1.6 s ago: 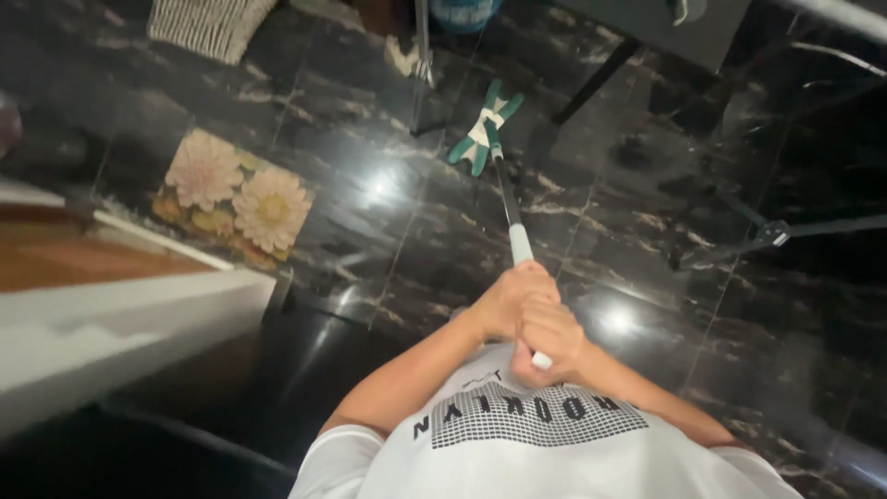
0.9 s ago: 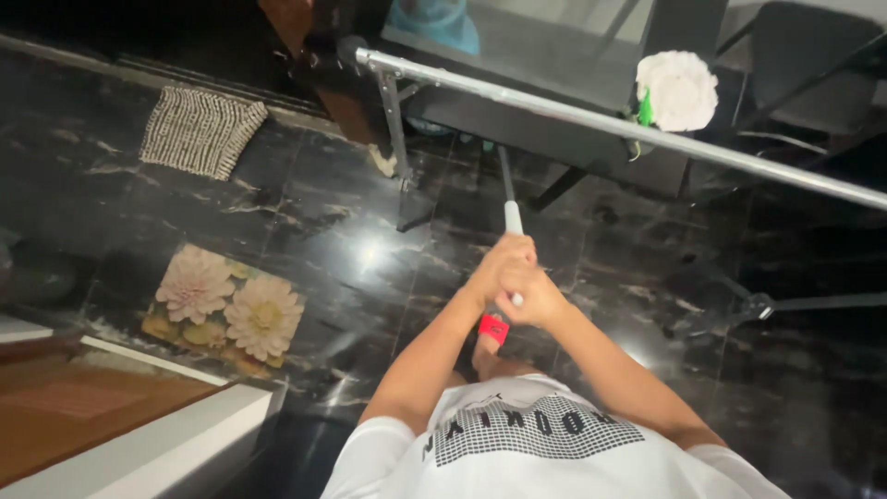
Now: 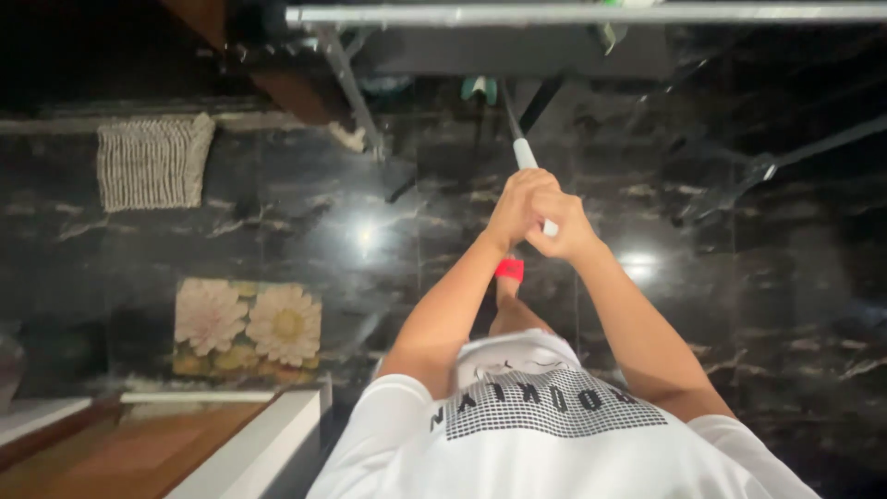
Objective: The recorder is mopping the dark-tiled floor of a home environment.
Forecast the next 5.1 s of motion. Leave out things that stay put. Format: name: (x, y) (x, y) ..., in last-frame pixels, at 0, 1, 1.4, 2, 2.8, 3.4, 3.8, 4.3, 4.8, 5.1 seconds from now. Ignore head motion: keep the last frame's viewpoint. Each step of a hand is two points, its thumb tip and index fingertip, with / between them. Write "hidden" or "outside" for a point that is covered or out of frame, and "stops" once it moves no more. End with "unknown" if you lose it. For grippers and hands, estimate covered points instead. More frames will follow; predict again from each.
mop with green X-shaped head: (520, 139) (554, 286) (653, 338) (704, 266) (710, 92) (739, 83) (806, 71) (886, 235) (874, 331) (770, 265)
left hand: (559, 210)/(550, 198) (581, 316)/(581, 304) (663, 360)/(657, 354) (730, 329)/(728, 315) (727, 160)/(730, 147) (781, 171)/(771, 168) (853, 141)/(842, 131) outside outside (831, 275)/(821, 273)
right hand: (530, 223)/(539, 221) (629, 425)/(637, 437) outside (811, 417)/(817, 413) (751, 173)/(752, 170) (778, 197)/(781, 191) (865, 159)/(869, 152) outside outside (878, 321)/(877, 314)

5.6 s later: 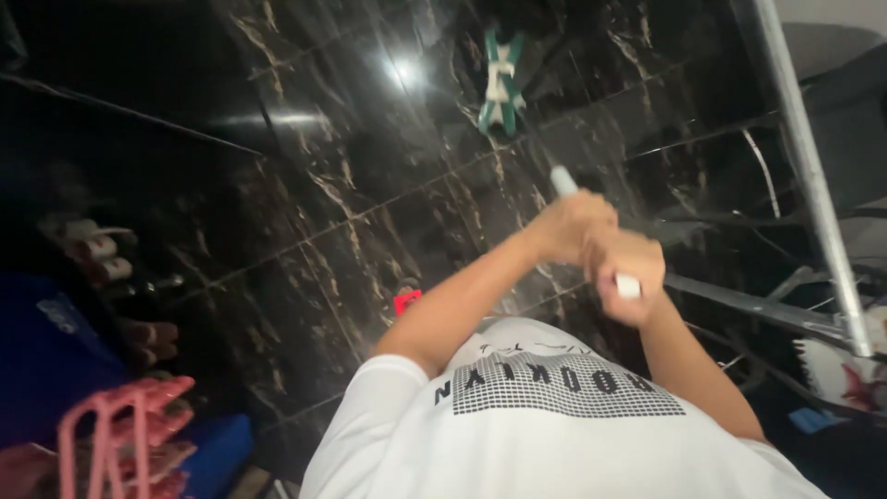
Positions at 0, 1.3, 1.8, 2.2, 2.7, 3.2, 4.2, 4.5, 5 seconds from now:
mop with green X-shaped head: (552, 166) (406, 309) (318, 316) (290, 378) (276, 308) (236, 196) (249, 272) (262, 353) (295, 411)
left hand: (604, 258)/(606, 236) (503, 370)/(491, 355) (428, 333)/(409, 321) (403, 377)/(392, 377) (396, 289)/(362, 273) (320, 152)/(314, 153) (334, 203)/(319, 202) (324, 263)/(316, 269) (337, 325)/(335, 333)
right hand: (596, 280)/(611, 287) (503, 429)/(506, 428) (413, 389)/(417, 381) (393, 459)/(392, 454) (387, 331)/(385, 327) (327, 181)/(323, 178) (330, 238)/(325, 238) (340, 295)/(330, 297) (369, 356)/(361, 362)

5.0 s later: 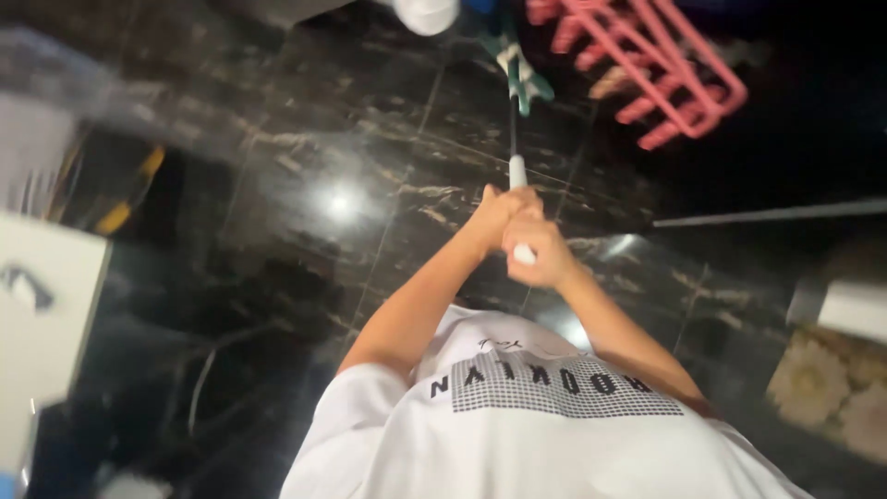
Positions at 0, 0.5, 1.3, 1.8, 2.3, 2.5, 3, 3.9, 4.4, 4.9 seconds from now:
mop with green X-shaped head: (516, 152) (358, 231) (408, 196) (687, 400) (737, 398) (704, 349) (702, 277) (722, 346) (758, 445) outside
left hand: (536, 229)/(531, 221) (444, 255)/(430, 249) (507, 261)/(503, 234) (635, 487)/(672, 482) (621, 456)/(662, 481) (620, 403)/(651, 414) (643, 344)/(649, 318) (635, 377)/(645, 371) (673, 449)/(680, 443) (607, 479)/(622, 492)
right hand: (511, 257)/(515, 251) (429, 306)/(427, 304) (478, 262)/(480, 270) outside (684, 487)/outside (615, 391)/(646, 423) (578, 297)/(607, 312) (642, 341)/(658, 350) (695, 430)/(694, 442) outside

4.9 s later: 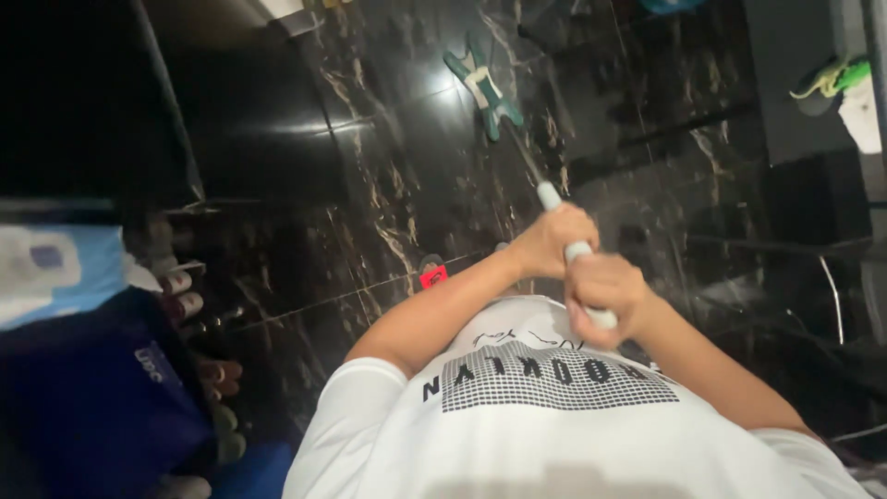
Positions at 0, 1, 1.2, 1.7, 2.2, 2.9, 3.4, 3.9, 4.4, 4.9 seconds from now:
mop with green X-shaped head: (539, 180) (575, 130) (562, 140) (532, 159) (483, 107) (386, 59) (312, 76) (350, 56) outside outside
left hand: (588, 270)/(590, 253) (603, 217)/(599, 206) (585, 236)/(588, 223) (591, 253)/(592, 230) (540, 157)/(532, 149) (460, 111)/(452, 104) (398, 116)/(388, 116) (454, 126)/(443, 110) (471, 58)/(453, 61) outside
right hand: (577, 301)/(585, 308) (587, 264)/(603, 253) (577, 275)/(593, 269) (623, 282)/(648, 279) (531, 197)/(547, 191) (443, 143)/(454, 129) (382, 174)/(377, 158) (408, 154)/(415, 139) (409, 69)/(415, 66) outside

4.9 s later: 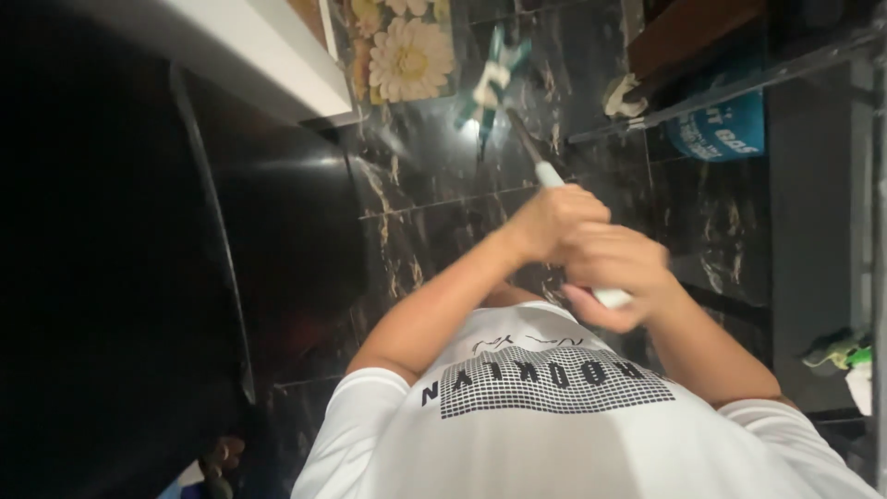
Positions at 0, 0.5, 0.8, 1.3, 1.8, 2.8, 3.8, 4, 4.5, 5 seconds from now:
mop with green X-shaped head: (538, 161) (587, 102) (587, 63) (648, 81) (656, 63) outside outside outside outside outside
left hand: (590, 254)/(588, 235) (642, 174)/(633, 165) (614, 133)/(604, 129) (680, 179)/(670, 174) (669, 173)/(667, 164) (579, 56)/(573, 42) outside outside outside outside
right hand: (568, 286)/(576, 283) (629, 207)/(642, 218) (593, 169)/(591, 165) (665, 208)/(672, 204) (652, 196)/(655, 191) (575, 27)/(579, 30) outside outside outside outside

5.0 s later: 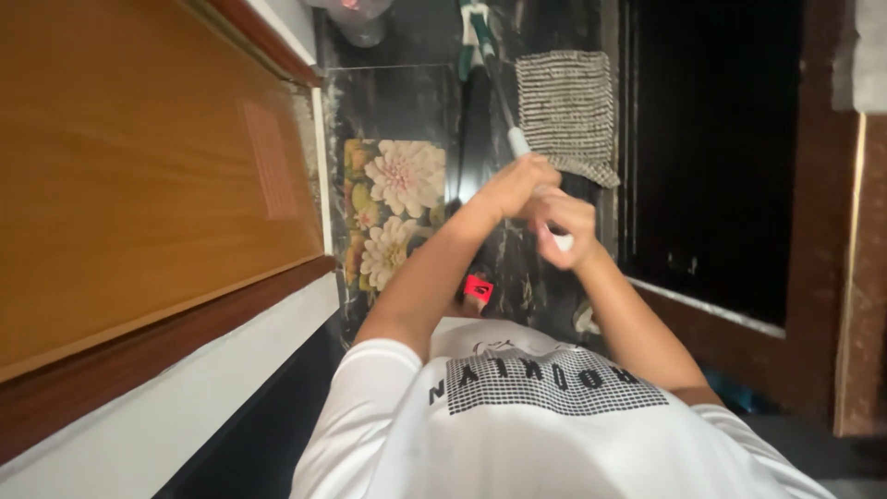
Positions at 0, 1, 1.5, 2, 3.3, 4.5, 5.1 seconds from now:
mop with green X-shaped head: (511, 129) (537, 165) (550, 195) (647, 376) (575, 341) (580, 299) (604, 221)
striped woven mat: (567, 114) (567, 114) (579, 118) (622, 225) (593, 207) stops
left hand: (544, 209)/(545, 191) (592, 272)/(587, 249) (571, 276)/(567, 259) (649, 481)/(661, 453) (597, 394)/(586, 379) (593, 347)/(591, 334) (595, 283)/(591, 271)
right hand: (540, 225)/(539, 225) (569, 287)/(569, 288) (553, 313)/(555, 309) outside outside (590, 428)/(590, 434) (577, 337)/(585, 342)

